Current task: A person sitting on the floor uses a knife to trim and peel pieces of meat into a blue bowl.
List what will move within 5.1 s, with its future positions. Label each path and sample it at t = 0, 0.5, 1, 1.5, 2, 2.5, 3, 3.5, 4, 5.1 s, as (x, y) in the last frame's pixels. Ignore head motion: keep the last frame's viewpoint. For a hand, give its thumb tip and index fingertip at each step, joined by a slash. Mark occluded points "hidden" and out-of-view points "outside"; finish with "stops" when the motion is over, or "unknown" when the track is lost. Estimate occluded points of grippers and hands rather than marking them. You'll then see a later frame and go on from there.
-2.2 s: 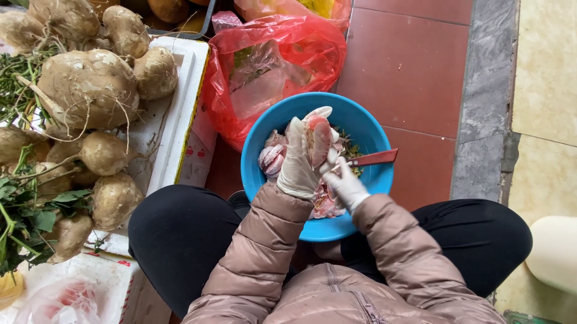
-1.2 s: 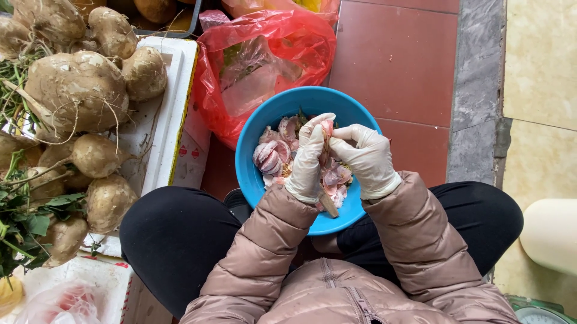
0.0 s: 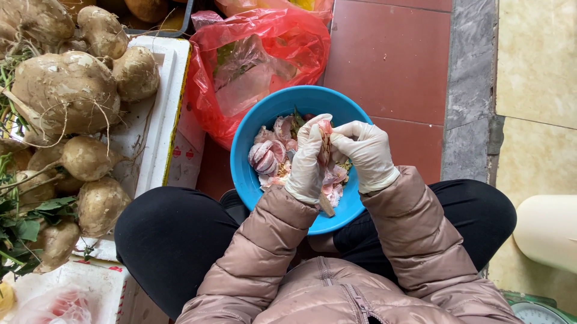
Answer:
pink piece of meat: (324, 140) (321, 138) (316, 133) (317, 137) (316, 144) (317, 148) (297, 140) (310, 141) stops
left hand: (316, 125)/(322, 119) (310, 122)/(312, 116) (312, 118)/(304, 113) (303, 114)/(314, 115) (306, 122)/(306, 114) (312, 125)/(321, 119) (290, 119)/(297, 107) (307, 133)/(305, 113) (314, 142)/(311, 123) (317, 150)/(308, 123)
right hand: (332, 135)/(335, 131) (329, 141)/(331, 138) (324, 151)/(328, 148) (337, 140)/(340, 124) (331, 143)/(333, 137) (346, 117)/(343, 113) (310, 167)/(311, 160) (341, 140)/(333, 126) (319, 160)/(314, 135) (316, 161)/(314, 138)

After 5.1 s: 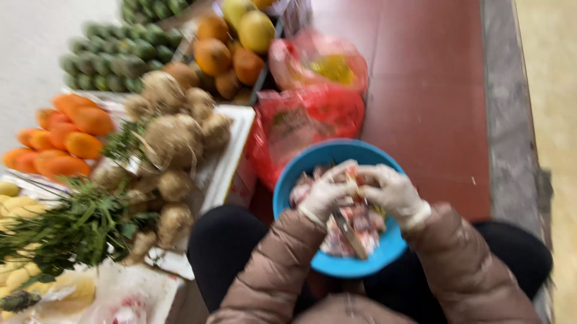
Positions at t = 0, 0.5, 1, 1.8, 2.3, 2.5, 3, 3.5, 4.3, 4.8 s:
right hand: (356, 195)/(355, 176) (354, 188)/(354, 164) (350, 193)/(350, 165) (351, 197)/(349, 170) (353, 195)/(349, 171) (352, 197)/(348, 172) (355, 189)/(353, 172) (359, 184)/(354, 164) (361, 180)/(358, 175) (364, 180)/(363, 175)

